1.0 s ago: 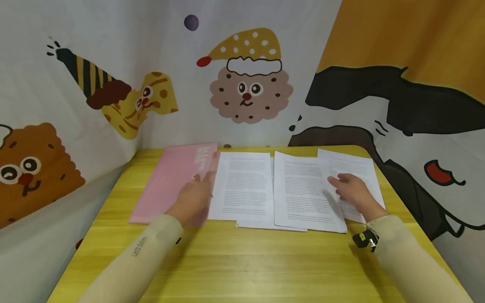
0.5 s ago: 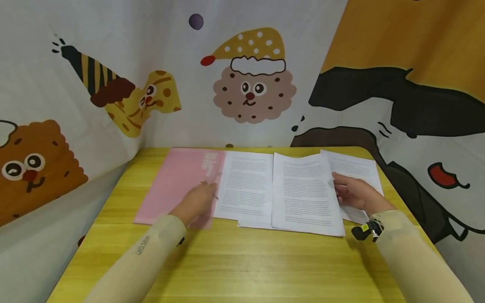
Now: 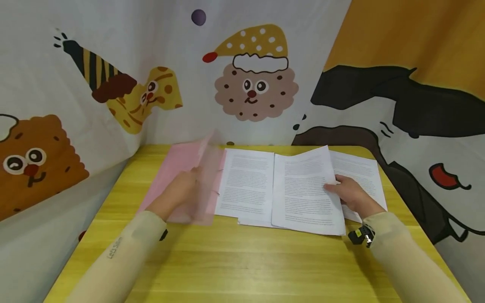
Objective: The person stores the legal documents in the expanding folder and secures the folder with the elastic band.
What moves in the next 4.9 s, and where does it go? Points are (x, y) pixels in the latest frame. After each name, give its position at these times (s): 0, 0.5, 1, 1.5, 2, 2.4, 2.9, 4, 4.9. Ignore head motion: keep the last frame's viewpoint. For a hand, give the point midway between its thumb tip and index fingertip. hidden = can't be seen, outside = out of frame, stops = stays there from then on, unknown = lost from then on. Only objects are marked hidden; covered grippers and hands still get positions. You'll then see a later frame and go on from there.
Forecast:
pink expanding folder: (185, 184) (188, 186) (190, 184) (191, 187) (190, 187) (190, 187) (183, 184) (184, 184) (195, 188)
stack of printed documents: (306, 192) (309, 196) (311, 188) (287, 185) (261, 191) (251, 197) (230, 184) (211, 185) (206, 187)
right hand: (330, 181) (325, 188) (328, 184) (305, 179) (278, 181) (267, 184) (250, 176) (224, 179) (219, 185)

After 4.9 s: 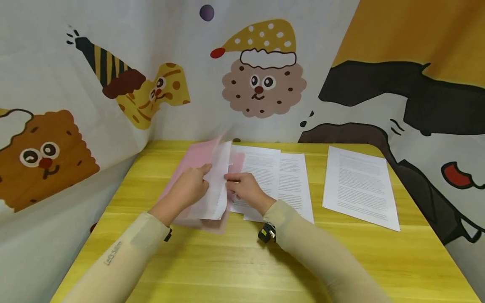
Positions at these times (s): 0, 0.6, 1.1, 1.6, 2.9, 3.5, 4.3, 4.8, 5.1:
stack of printed documents: (212, 183) (210, 184) (211, 187) (212, 189) (207, 185) (201, 182) (200, 184) (201, 184) hidden
stack of printed documents: (359, 184) (359, 184) (359, 184) hidden (371, 197) (354, 177) (275, 180) (265, 189) (251, 194)
left hand: (208, 172) (206, 171) (208, 174) (212, 178) (204, 169) (189, 166) (189, 168) (192, 168) (195, 166)
right hand: (226, 182) (219, 187) (280, 184) unknown

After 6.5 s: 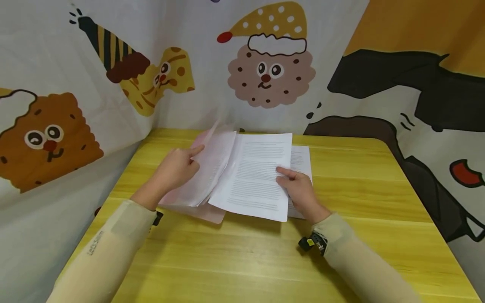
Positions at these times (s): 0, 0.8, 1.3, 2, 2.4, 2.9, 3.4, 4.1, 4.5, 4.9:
stack of printed documents: (255, 176) (261, 182) (272, 191) (249, 187) (248, 181) stops
right hand: (279, 174) (286, 178) (289, 182) (269, 179) (269, 179) (268, 179) (265, 179) (267, 183) stops

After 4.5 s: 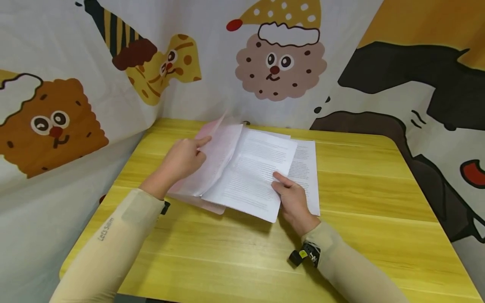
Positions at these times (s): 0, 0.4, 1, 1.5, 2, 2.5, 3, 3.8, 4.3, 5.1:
pink expanding folder: (207, 165) (208, 164) (214, 166) (216, 167) (224, 170) (228, 171) (224, 170) (219, 171) (219, 170) (219, 174)
stack of printed documents: (252, 175) (252, 174) (245, 175) (241, 177) (239, 187) (238, 186) (236, 187) hidden hidden hidden
stack of printed documents: (305, 168) (305, 168) (305, 168) (305, 168) (305, 168) (305, 168) (305, 168) (307, 169) (311, 175) (373, 143)
left hand: (207, 143) (208, 141) (213, 145) (216, 146) (226, 147) (227, 149) (220, 151) (232, 164) (218, 152) (208, 154)
right hand: (274, 178) (273, 179) (266, 174) (257, 168) (252, 173) (255, 171) (293, 159) (304, 165) (321, 163) (390, 144)

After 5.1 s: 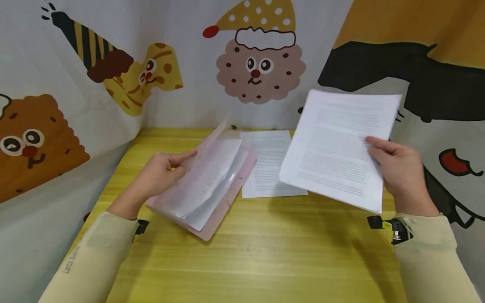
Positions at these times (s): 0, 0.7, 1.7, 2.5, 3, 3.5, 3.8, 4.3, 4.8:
pink expanding folder: (204, 182) (202, 182) (212, 177) (211, 178) (212, 178) (217, 178) (216, 177) (221, 179) (212, 175)
stack of printed documents: (341, 148) (279, 180) (255, 183) (250, 190) (251, 186) (244, 185) (244, 186) (236, 194) hidden
left hand: (191, 162) (196, 163) (212, 157) (211, 157) (211, 156) (217, 159) (216, 159) (219, 159) (212, 157)
right hand: (369, 142) (302, 168) (279, 174) (267, 185) (266, 191) (253, 183) (263, 181) (248, 177) (297, 156)

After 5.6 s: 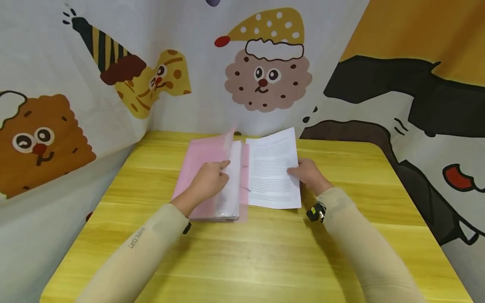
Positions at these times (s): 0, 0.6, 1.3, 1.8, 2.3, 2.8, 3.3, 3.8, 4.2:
pink expanding folder: (210, 178) (224, 185) (220, 183) (239, 187) (237, 188) (240, 189) stops
stack of printed documents: (271, 171) (328, 176) (288, 187) (282, 192) (259, 197) (268, 200) (266, 209) hidden hidden
left hand: (228, 168) (233, 171) (247, 176) (231, 181) (215, 196) (217, 198) (216, 197) (216, 196) (238, 193)
right hand: (292, 167) (344, 173) (305, 177) (301, 187) (280, 188) (283, 192) (275, 188) (274, 189) (296, 187)

